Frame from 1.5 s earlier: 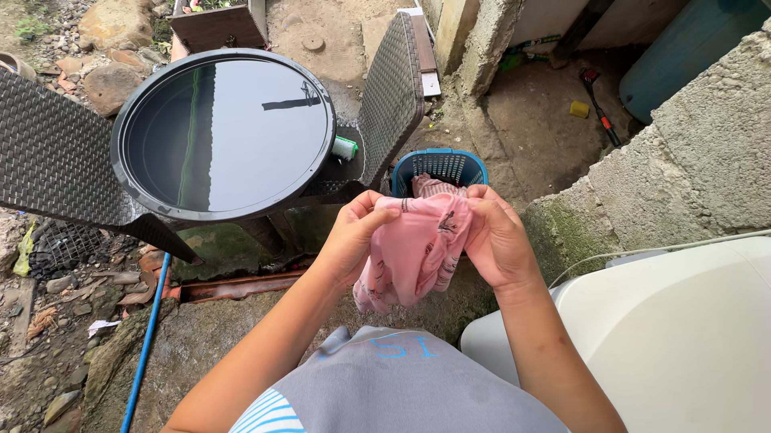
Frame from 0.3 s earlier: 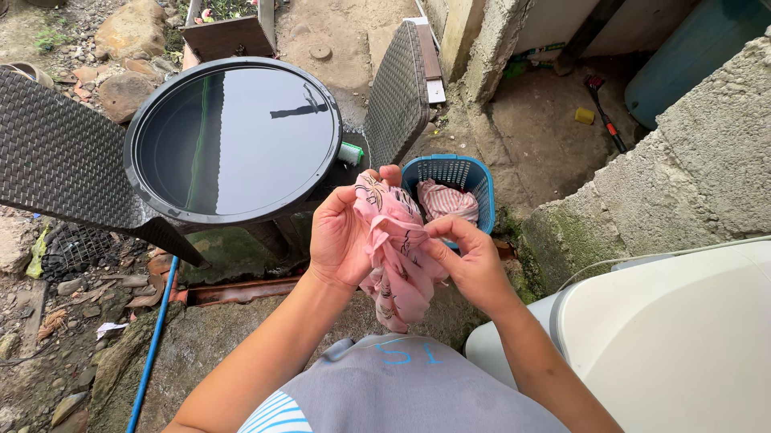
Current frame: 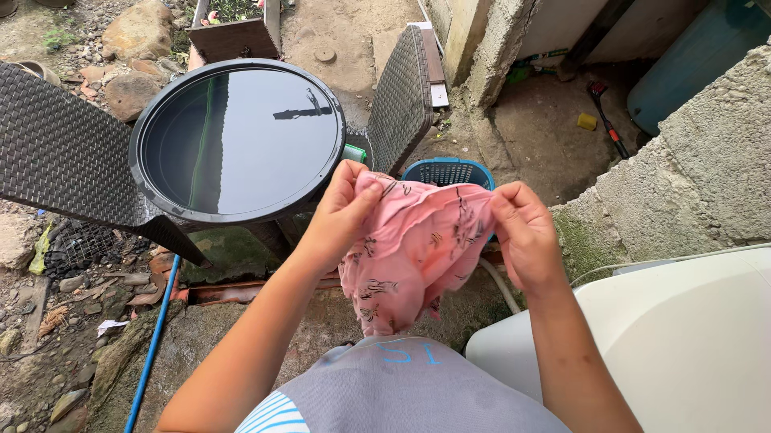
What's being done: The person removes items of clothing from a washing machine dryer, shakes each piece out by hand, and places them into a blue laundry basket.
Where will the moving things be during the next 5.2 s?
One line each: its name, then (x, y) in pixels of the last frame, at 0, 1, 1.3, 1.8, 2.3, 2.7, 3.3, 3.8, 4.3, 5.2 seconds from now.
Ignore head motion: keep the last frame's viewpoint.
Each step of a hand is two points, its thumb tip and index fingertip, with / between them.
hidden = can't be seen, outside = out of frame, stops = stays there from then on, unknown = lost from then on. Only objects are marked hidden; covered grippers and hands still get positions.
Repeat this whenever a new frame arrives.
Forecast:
pink palm-print shirt: (407, 247) (433, 242) (422, 200) (425, 211) (425, 220) (425, 211) (424, 234) (423, 221) (421, 232) (422, 234)
left hand: (379, 182)/(374, 183) (434, 233)/(460, 186) (412, 242)/(434, 171) (435, 219)/(430, 156) (441, 231)/(429, 161) (438, 223)/(426, 161) (443, 229)/(429, 173) (429, 218)/(423, 173) (436, 222)/(422, 175) (436, 221)/(430, 188)
right hand: (497, 197)/(491, 202) (445, 262)/(483, 252) (428, 243)/(449, 231) (453, 234)/(453, 225) (453, 227)/(449, 221) (451, 228)/(448, 221) (461, 225)/(454, 225) (439, 234)/(445, 226) (442, 235)/(451, 234) (443, 228)/(454, 222)

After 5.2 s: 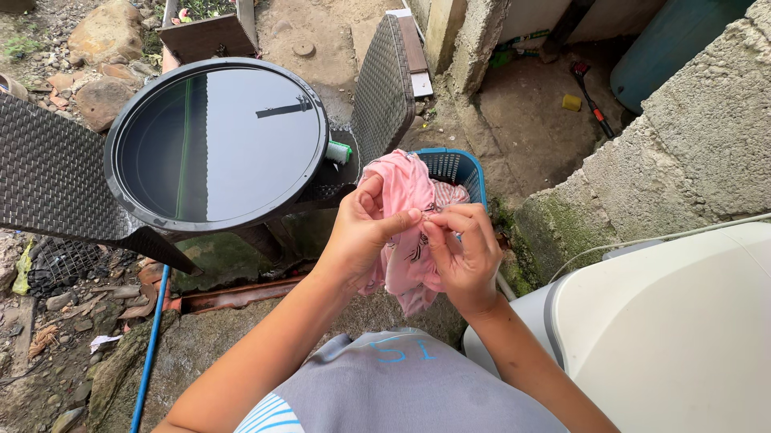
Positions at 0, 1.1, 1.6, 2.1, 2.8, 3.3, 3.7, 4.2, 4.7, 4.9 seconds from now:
pink palm-print shirt: (407, 229) (404, 219) (381, 210) (403, 208) (392, 239) (408, 253) (409, 252) (376, 239) (383, 224) (418, 201)
left hand: (421, 214)/(413, 181) (356, 172)/(352, 140) (370, 168)/(365, 120) (340, 159)/(339, 127) (389, 192)/(370, 169) (418, 218)/(400, 185) (408, 223)/(408, 189) (354, 178)/(379, 156) (345, 243)/(345, 255) (333, 197)/(355, 198)
right hand: (428, 221)/(438, 215) (505, 193)/(494, 198) (411, 247)/(411, 221) (497, 241)/(475, 212) (464, 236)/(466, 198) (442, 232)/(452, 210) (467, 224)/(471, 209) (426, 233)/(418, 234) (427, 182)/(396, 156) (439, 246)/(411, 253)

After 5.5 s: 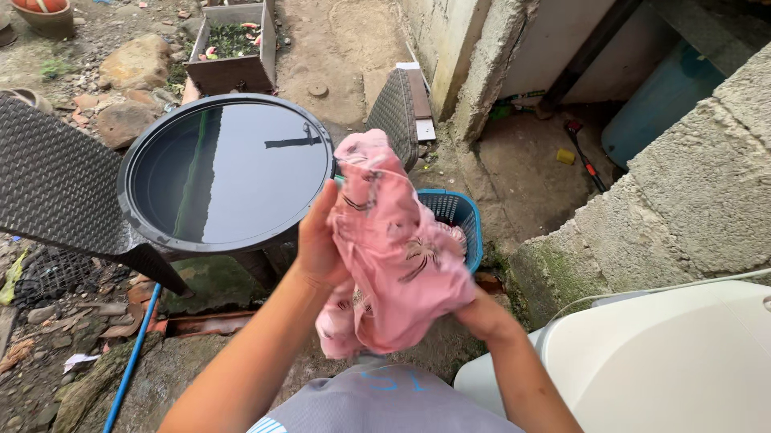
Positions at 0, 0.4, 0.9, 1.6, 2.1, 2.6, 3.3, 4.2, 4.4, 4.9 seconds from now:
pink palm-print shirt: (392, 247) (420, 217) (396, 252) (373, 248) (353, 230) (305, 245) (316, 251) (356, 243) (369, 267) (308, 281)
left hand: (336, 181)/(379, 169) (300, 176)/(297, 162) (276, 181)/(326, 169) (265, 208)/(254, 218) (201, 162)/(217, 182) (153, 133)/(157, 117) (77, 172)/(120, 208) (124, 253)/(115, 219) (130, 290)/(134, 280) (203, 314)/(228, 298)
right hand: (431, 289)/(420, 259) (569, 201)/(538, 175) (474, 218)/(478, 177) (505, 188)/(493, 187) (495, 186)/(453, 185) (434, 301)/(437, 313) (499, 210)/(476, 223) (593, 182)/(617, 180) (593, 176)/(605, 173) (425, 278)/(401, 284)

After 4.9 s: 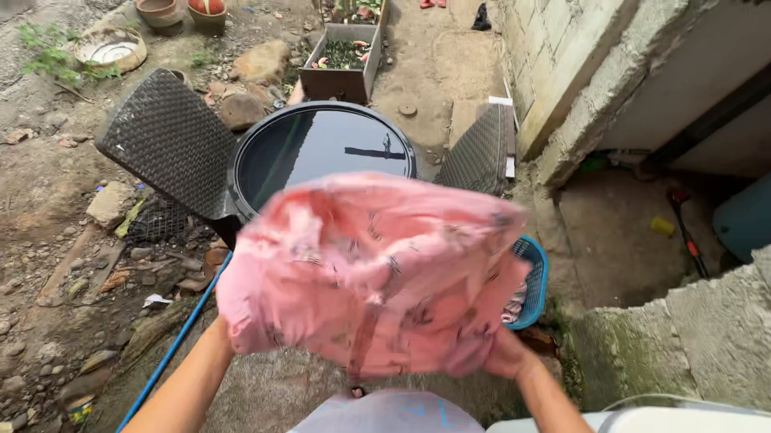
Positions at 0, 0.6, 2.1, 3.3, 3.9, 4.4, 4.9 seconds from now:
pink palm-print shirt: (373, 274) (486, 313) (437, 237) (404, 286) (434, 261) (444, 326) (486, 256)
left hand: (279, 277)/(301, 268) (335, 257)/(343, 264) (257, 148)/(264, 156) (417, 240)/(431, 216) (368, 206)/(356, 186) (412, 282)/(424, 289) (450, 249)/(436, 220)
right hand: (488, 305)/(460, 304) (491, 284)/(475, 282) (691, 218)/(688, 217) (455, 254)/(473, 202) (510, 271)/(512, 256) (502, 335)/(480, 328) (538, 283)/(559, 276)

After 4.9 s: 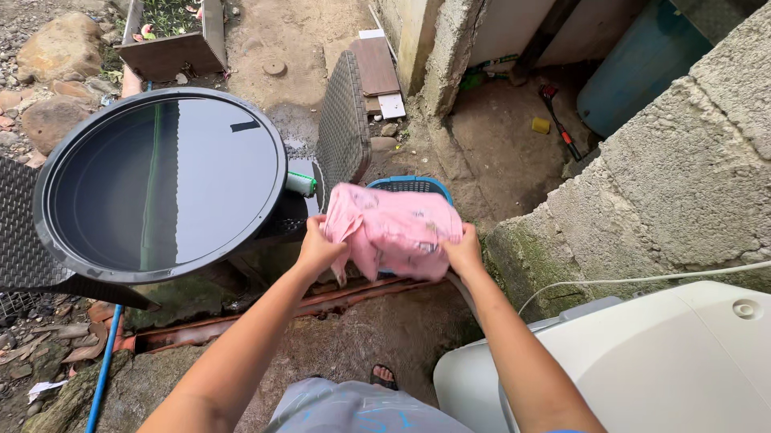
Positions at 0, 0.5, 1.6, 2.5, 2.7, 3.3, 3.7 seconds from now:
pink palm-print shirt: (392, 231) (406, 248) stops
left hand: (345, 246)/(323, 220) (375, 325)/(372, 315) outside outside outside outside outside
right hand: (443, 244)/(460, 230) (453, 235)/(459, 231) outside outside outside outside outside

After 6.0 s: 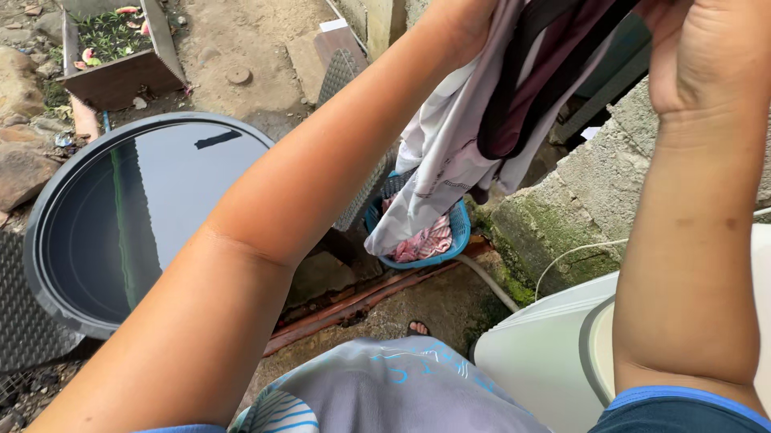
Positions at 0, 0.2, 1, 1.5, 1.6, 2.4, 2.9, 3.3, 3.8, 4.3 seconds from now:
grey, black and maroon jersey: hidden (498, 100) (441, 189) (442, 197) (432, 202) (436, 182) (438, 190) (438, 192) (431, 191) (441, 195)

